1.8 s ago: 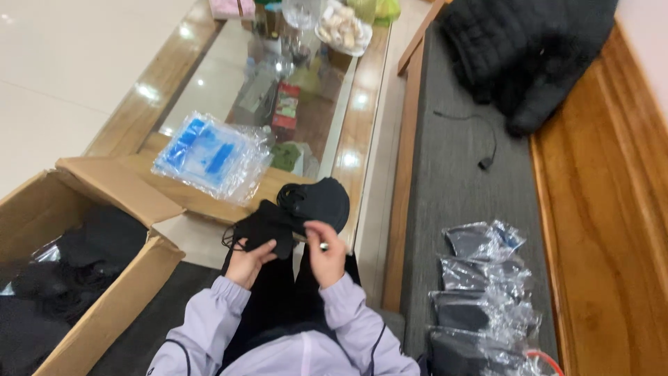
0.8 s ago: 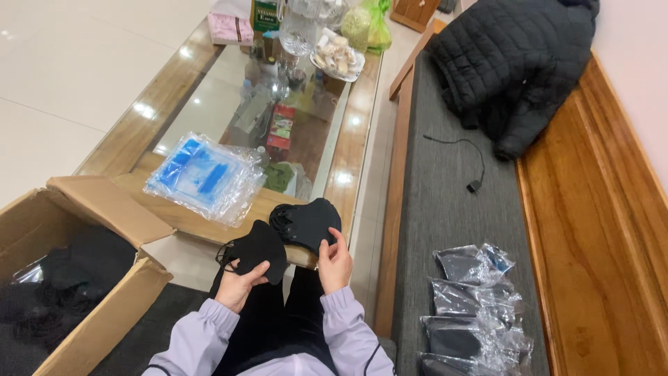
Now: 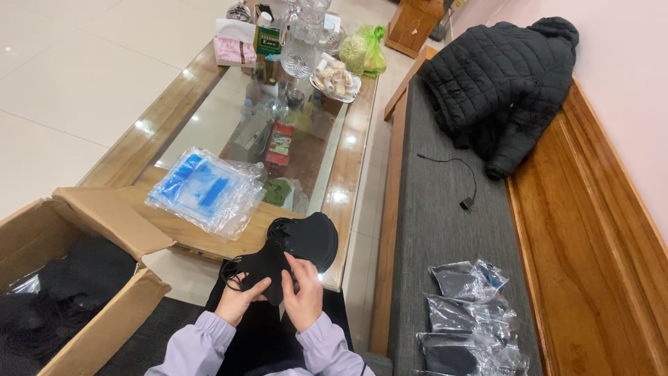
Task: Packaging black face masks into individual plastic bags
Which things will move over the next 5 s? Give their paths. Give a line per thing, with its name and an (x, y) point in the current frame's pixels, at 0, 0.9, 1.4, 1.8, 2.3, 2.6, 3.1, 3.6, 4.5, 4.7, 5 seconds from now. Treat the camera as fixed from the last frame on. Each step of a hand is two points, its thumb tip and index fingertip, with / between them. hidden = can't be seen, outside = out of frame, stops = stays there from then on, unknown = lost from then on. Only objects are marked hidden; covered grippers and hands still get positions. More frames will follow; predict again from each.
black face mask: (264, 268) (260, 256) (309, 236) (309, 237) (309, 235) (311, 236) (311, 236) hidden hidden hidden hidden
black face mask: (261, 272) (253, 272) (247, 257) (248, 257) (249, 259) (257, 261) (261, 263) (309, 234) hidden hidden hidden
left hand: (269, 281)/(267, 273) (267, 280)/(260, 268) (257, 268)/(256, 268) (259, 270)/(257, 274) (259, 273)/(258, 263) (265, 275)/(263, 271) (267, 278)/(264, 271) (267, 274)/(268, 267) (292, 250)/(300, 218) (288, 258)/(305, 228) (291, 257)/(308, 226)
right hand: (286, 271)/(286, 254) (288, 270)/(282, 265) (320, 252)/(329, 244) (319, 252)/(330, 242) (321, 252)/(335, 239) (287, 266)/(286, 260) (283, 266)/(282, 262) (321, 247)/(340, 231) (306, 256)/(322, 236) (306, 261)/(317, 235) (307, 265)/(318, 236)

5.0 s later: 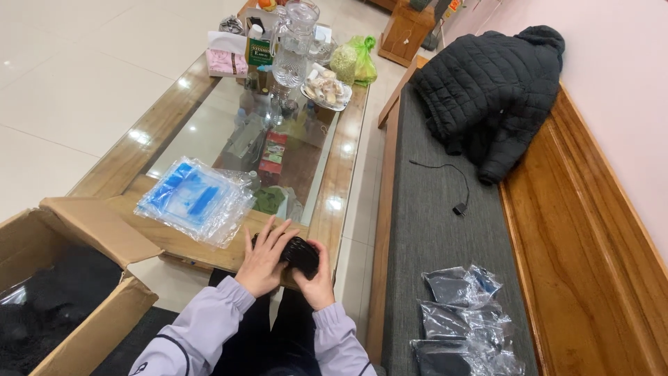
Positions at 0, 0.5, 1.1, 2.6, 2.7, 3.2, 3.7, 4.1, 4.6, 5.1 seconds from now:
stack of black face masks: (295, 253) (296, 255) (300, 257) (300, 258) (300, 259) (291, 260) (280, 270) (293, 258) stops
left hand: (281, 263)/(298, 232) (281, 269)/(298, 242) (282, 266)/(302, 246) (281, 269)/(304, 243) (281, 270)/(303, 244) (292, 264)/(258, 224) (277, 256)/(272, 240) (268, 238)/(256, 212) (215, 214)/(207, 203) (192, 201)/(193, 198)
right hand: (297, 271)/(307, 242) (294, 267)/(306, 247) (304, 269)/(310, 248) (304, 270)/(308, 251) (303, 270)/(308, 251) (298, 270)/(302, 249) (283, 275)/(291, 247) (291, 258)/(302, 251) stops

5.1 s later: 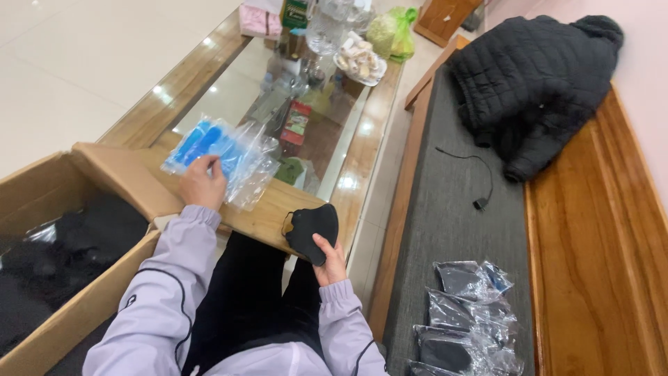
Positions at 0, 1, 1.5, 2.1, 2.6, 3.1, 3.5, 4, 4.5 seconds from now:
stack of black face masks: (313, 231) (323, 232) (328, 234) (312, 235) (310, 235) (277, 243) (292, 244) (293, 248) (288, 238)
clear plastic bag with blue stripes: hidden (279, 202) (279, 203) (278, 200) (268, 195) (263, 187) (271, 199) (262, 203) (286, 206)
left hand: (217, 162)/(218, 159) (285, 223)/(276, 204) (278, 220)/(269, 200) (281, 221)/(278, 213) (265, 204)/(267, 203) (265, 198)/(267, 196) (279, 222)/(280, 215) (240, 200)/(235, 178) (279, 219)/(284, 213)
right hand: (312, 230)/(320, 227) (323, 231)/(332, 223) (330, 237)/(335, 226) (313, 241)/(322, 228) (310, 238)/(320, 232) (286, 248)/(293, 209) (300, 250)/(308, 214) (296, 258)/(302, 220) (288, 255)/(297, 193)

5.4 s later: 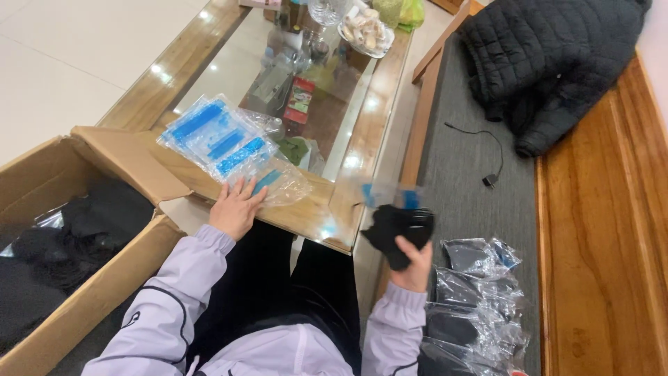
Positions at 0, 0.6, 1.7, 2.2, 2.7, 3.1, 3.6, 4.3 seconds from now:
stack of black face masks: (398, 233) (404, 236) (372, 237) (365, 237) (345, 260) (341, 248) (339, 250) (333, 261)
clear plastic bag with blue stripes: (391, 201) (402, 197) (350, 204) (341, 203) (294, 183) (321, 203) (322, 198) (327, 195)
pile of clear plastic bags with blue stripes: (228, 149) (215, 124) (217, 149) stops
left hand: (263, 205)/(268, 190) (209, 133)/(214, 123) (307, 205)/(311, 200) (315, 214)/(308, 201) (308, 209)/(298, 210) (325, 220)/(317, 225) (323, 214)/(318, 214) (325, 213)/(320, 211)
right hand: (393, 235)/(415, 218) (400, 239)/(421, 223) (376, 238)/(366, 230) (369, 243)/(363, 228) (350, 269)/(356, 228) (348, 256)/(348, 235) (344, 260)/(346, 228) (335, 273)/(344, 222)

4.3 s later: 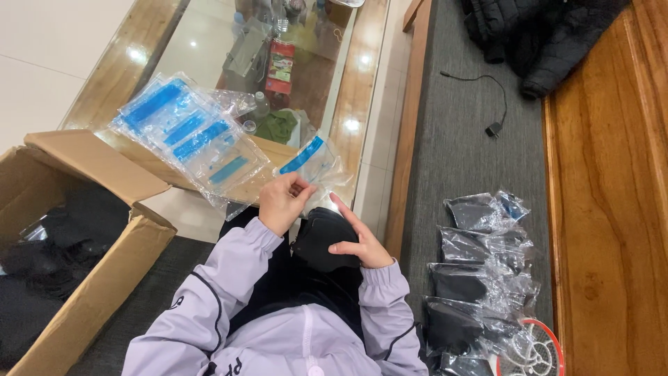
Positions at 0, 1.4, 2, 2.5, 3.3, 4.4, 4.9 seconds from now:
stack of black face masks: (325, 239) (320, 246) (334, 232) (349, 224) (364, 233) (346, 215) (337, 214)
clear plastic bag with blue stripes: (311, 171) (302, 175) (303, 168) (317, 187) (291, 192) (299, 180) (294, 186)
left hand: (313, 189)/(307, 188) (310, 177)/(306, 177) (312, 180)/(310, 178) (323, 222)/(327, 210) (296, 161)/(292, 165) (304, 185)/(264, 148) (285, 188)/(274, 163)
right hand: (328, 252)/(333, 198) (320, 259)/(327, 198) (340, 242)/(341, 195) (361, 237)/(355, 201) (377, 245)/(368, 208) (356, 222)/(339, 216) (341, 218)/(344, 205)

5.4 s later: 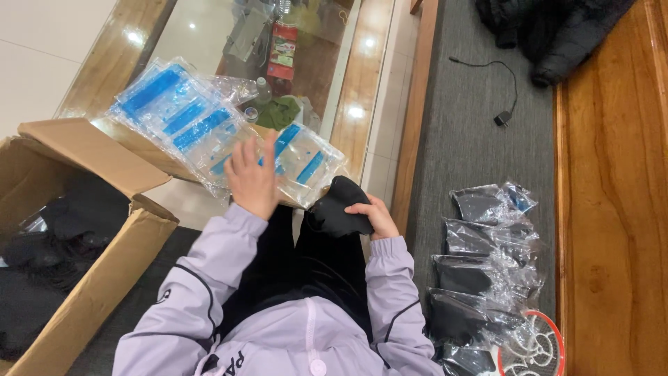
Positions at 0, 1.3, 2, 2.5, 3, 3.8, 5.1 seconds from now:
stack of black face masks: (341, 208) (341, 195) (329, 207) (316, 187) (307, 210) (321, 181) (512, 279)
clear plastic bag with blue stripes: (303, 164) (306, 158) (305, 176) (313, 186) (304, 211) (319, 181) (517, 281)
left hand: (273, 175)/(273, 134) (323, 189)/(323, 187) (317, 203)/(310, 177) (329, 222)/(327, 198) (292, 203)/(292, 187) (305, 200)/(294, 164) (258, 213)/(259, 203)
right hand: (345, 211)/(347, 199) (333, 195)/(343, 181) (335, 198)/(339, 185) (333, 203)/(346, 181) (342, 202)/(350, 179) (328, 194)/(348, 173) (520, 284)/(536, 300)

